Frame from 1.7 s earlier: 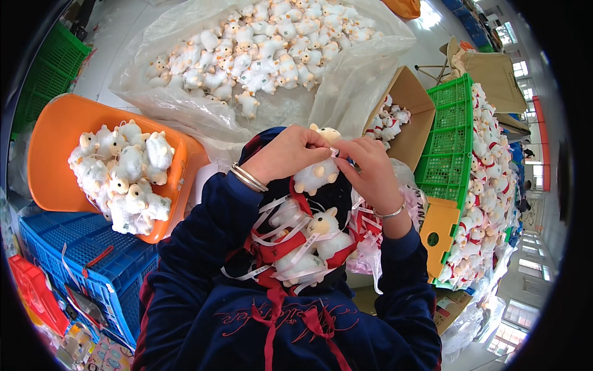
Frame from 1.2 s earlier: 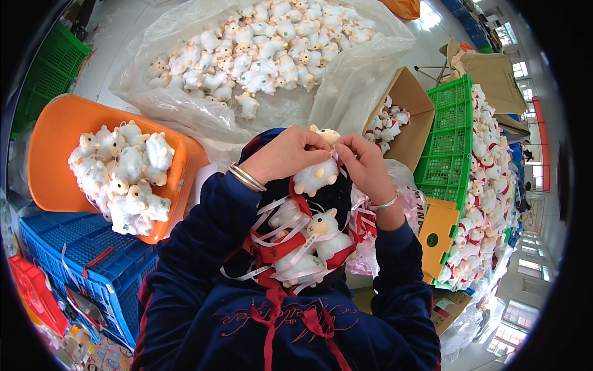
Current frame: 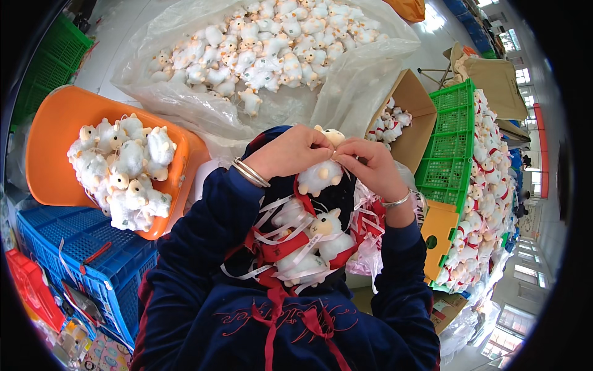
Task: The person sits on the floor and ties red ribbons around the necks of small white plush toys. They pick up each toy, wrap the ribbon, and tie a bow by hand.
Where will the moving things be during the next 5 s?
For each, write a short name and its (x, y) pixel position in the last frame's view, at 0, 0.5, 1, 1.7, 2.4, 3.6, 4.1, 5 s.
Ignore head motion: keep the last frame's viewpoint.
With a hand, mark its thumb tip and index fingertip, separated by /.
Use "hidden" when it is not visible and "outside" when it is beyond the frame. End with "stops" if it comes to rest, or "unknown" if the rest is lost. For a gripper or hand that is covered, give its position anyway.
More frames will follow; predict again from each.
red cape with pink ribbon ties: (335, 154) (333, 154) (332, 156) (333, 159) (333, 162) (329, 161) (326, 165) (324, 167)
left hand: (330, 154)/(327, 155) (331, 154)/(328, 154) (330, 155)/(327, 155) (328, 162)/(326, 160) (329, 160)/(328, 161) (321, 153)/(313, 162) (318, 172)/(308, 170) (315, 162)/(311, 163)
right hand: (339, 162)/(337, 157) (337, 158)/(337, 151) (338, 160)/(336, 152) (335, 165)/(338, 158) (334, 168)/(338, 163) (334, 166)/(344, 160) (331, 169)/(335, 164) (330, 172)/(333, 166)

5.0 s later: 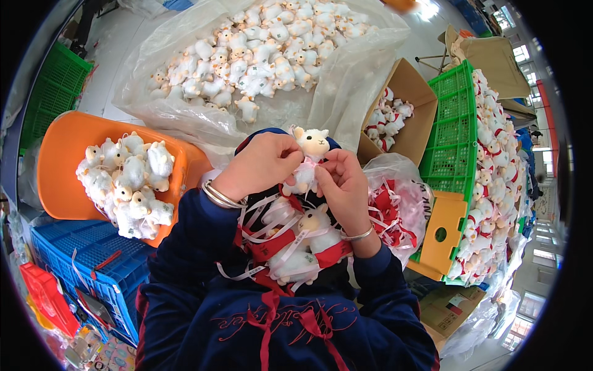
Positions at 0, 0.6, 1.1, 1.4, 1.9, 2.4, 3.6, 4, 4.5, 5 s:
red cape with pink ribbon ties: (311, 165) (309, 171) (307, 175) (308, 178) (314, 180) (313, 179) (304, 170) (306, 168) (303, 171) (300, 171)
left hand: (301, 161)/(298, 163) (299, 165)/(296, 162) (300, 167)/(291, 172) (297, 177)/(292, 182) (305, 180)/(296, 186) (305, 180)/(295, 155) (312, 172)/(299, 159) (309, 168)/(299, 158) (310, 169)/(297, 148) (300, 174)/(296, 151)
right hand: (317, 170)/(321, 163) (311, 176)/(317, 176) (308, 179)/(312, 179) (316, 179)/(317, 181) (326, 176)/(325, 177) (321, 191)/(327, 187) (320, 172)/(318, 166) (317, 171)/(316, 167) (316, 170)/(319, 169) (316, 163)/(319, 165)

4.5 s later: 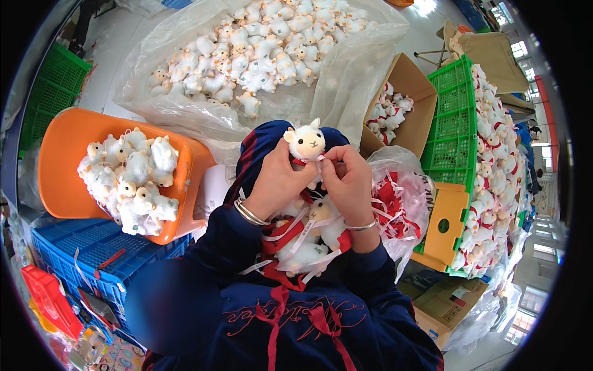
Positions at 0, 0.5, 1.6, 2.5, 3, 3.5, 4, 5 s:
left hand: (316, 160)/(303, 140) (306, 165)/(301, 143) (300, 163)/(296, 169) (295, 164)/(298, 162) (300, 173)/(299, 166) (302, 174)/(303, 170) (300, 156)/(304, 160) (307, 158)/(304, 149)
right hand: (322, 162)/(325, 160) (322, 154)/(325, 156) (315, 165)/(319, 167) (323, 159)/(320, 163) (313, 168)/(320, 168) (309, 169)/(323, 167) (312, 170)/(324, 167) (326, 167)/(327, 164)

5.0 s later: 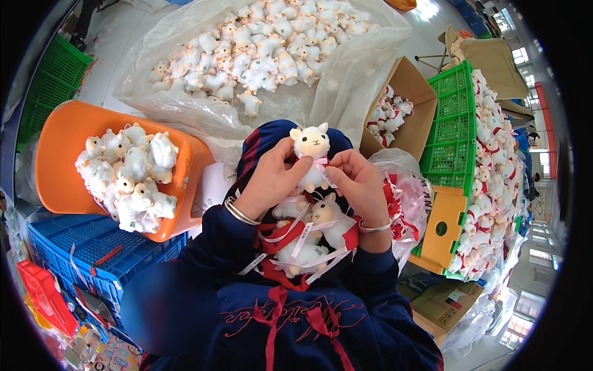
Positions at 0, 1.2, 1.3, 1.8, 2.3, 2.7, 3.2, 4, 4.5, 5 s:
white plush alpaca toy: (312, 158) (312, 158) (313, 158) (313, 158) (312, 159) (311, 160) (308, 158) (305, 159) (422, 100) hidden
red cape with pink ribbon ties: (317, 162) (314, 162) (314, 162) (314, 163) (318, 166) (316, 166) (310, 165) (315, 164) (426, 102) hidden
left hand: (309, 158)/(306, 149) (315, 162)/(306, 149) (315, 162)/(306, 148) (315, 161)/(307, 144) (314, 162)/(305, 146) (313, 163)/(305, 145) (312, 161)/(308, 144) (303, 177)/(300, 187) (277, 161)/(282, 160) (287, 193)/(289, 189)
right hand: (328, 167)/(329, 165) (327, 163)/(329, 155) (327, 163)/(328, 153) (327, 165)/(329, 160) (335, 156)/(334, 157) (334, 149)/(330, 156) (323, 153)/(323, 161) (303, 162)/(307, 137) (436, 138)/(447, 127) (369, 181)/(366, 173)

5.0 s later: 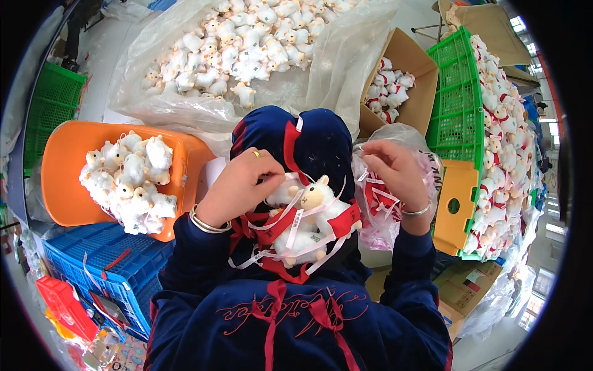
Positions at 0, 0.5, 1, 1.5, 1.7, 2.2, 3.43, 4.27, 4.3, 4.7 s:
white plush alpaca toy: (328, 207) (328, 207) (328, 207) (328, 207) (328, 207) (328, 207) (318, 210) (298, 176) (294, 176) (292, 196)
red cape with pink ribbon ties: (291, 148) (305, 147) (311, 140) (317, 137) (314, 144) (310, 144) (271, 122) (285, 131) (287, 129) (281, 119)
left hand: (278, 181)/(279, 177) (279, 156)/(282, 166) (244, 107)/(258, 100) (305, 147)/(301, 141) (309, 150)/(304, 141) (301, 151)/(302, 149) (260, 111)/(266, 109) (279, 123)/(288, 126) (279, 124)/(288, 128) (278, 113)/(270, 118)
right hand: (366, 160)/(362, 152) (311, 173)/(306, 127) (307, 147)/(301, 147) (325, 131)/(304, 143) (324, 131)/(303, 142) (318, 124)/(313, 132) (305, 215)/(310, 187) (328, 181)/(318, 165) (321, 192)/(306, 176) (301, 214)/(282, 182)

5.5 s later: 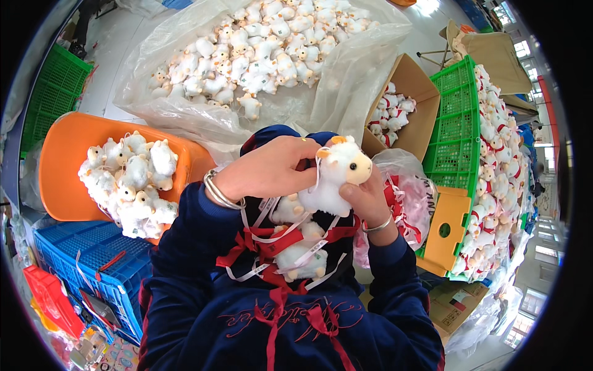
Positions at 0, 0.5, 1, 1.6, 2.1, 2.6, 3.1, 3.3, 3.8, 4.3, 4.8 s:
white plush alpaca toy: (334, 178) (335, 170) (326, 185) (322, 192) (303, 171) (304, 175) (309, 176) (311, 176) (306, 177) (307, 174) (303, 178)
red cape with pink ribbon ties: (304, 167) (298, 172) hidden hidden (328, 158) (330, 163) (335, 171) (334, 171) (330, 174) (327, 163) (322, 161)
left hand: (314, 172)/(319, 166) (308, 175)/(308, 173) (300, 183)/(297, 181) (309, 191)/(313, 184) (311, 179)/(312, 167) (311, 180)/(307, 169) (304, 172)/(299, 178) (292, 192)/(294, 187) (295, 176)/(286, 177) (299, 165)/(287, 169) (295, 165)/(292, 162)
right hand: (337, 191)/(331, 141) (351, 153)/(329, 150) (336, 174)/(330, 139) (321, 196)/(315, 147) (351, 147)/(336, 127) (324, 169)/(326, 164) (317, 175)/(327, 173) (319, 179)/(330, 175) (312, 184)/(323, 173) (320, 163)/(324, 167) (315, 164)/(317, 158)

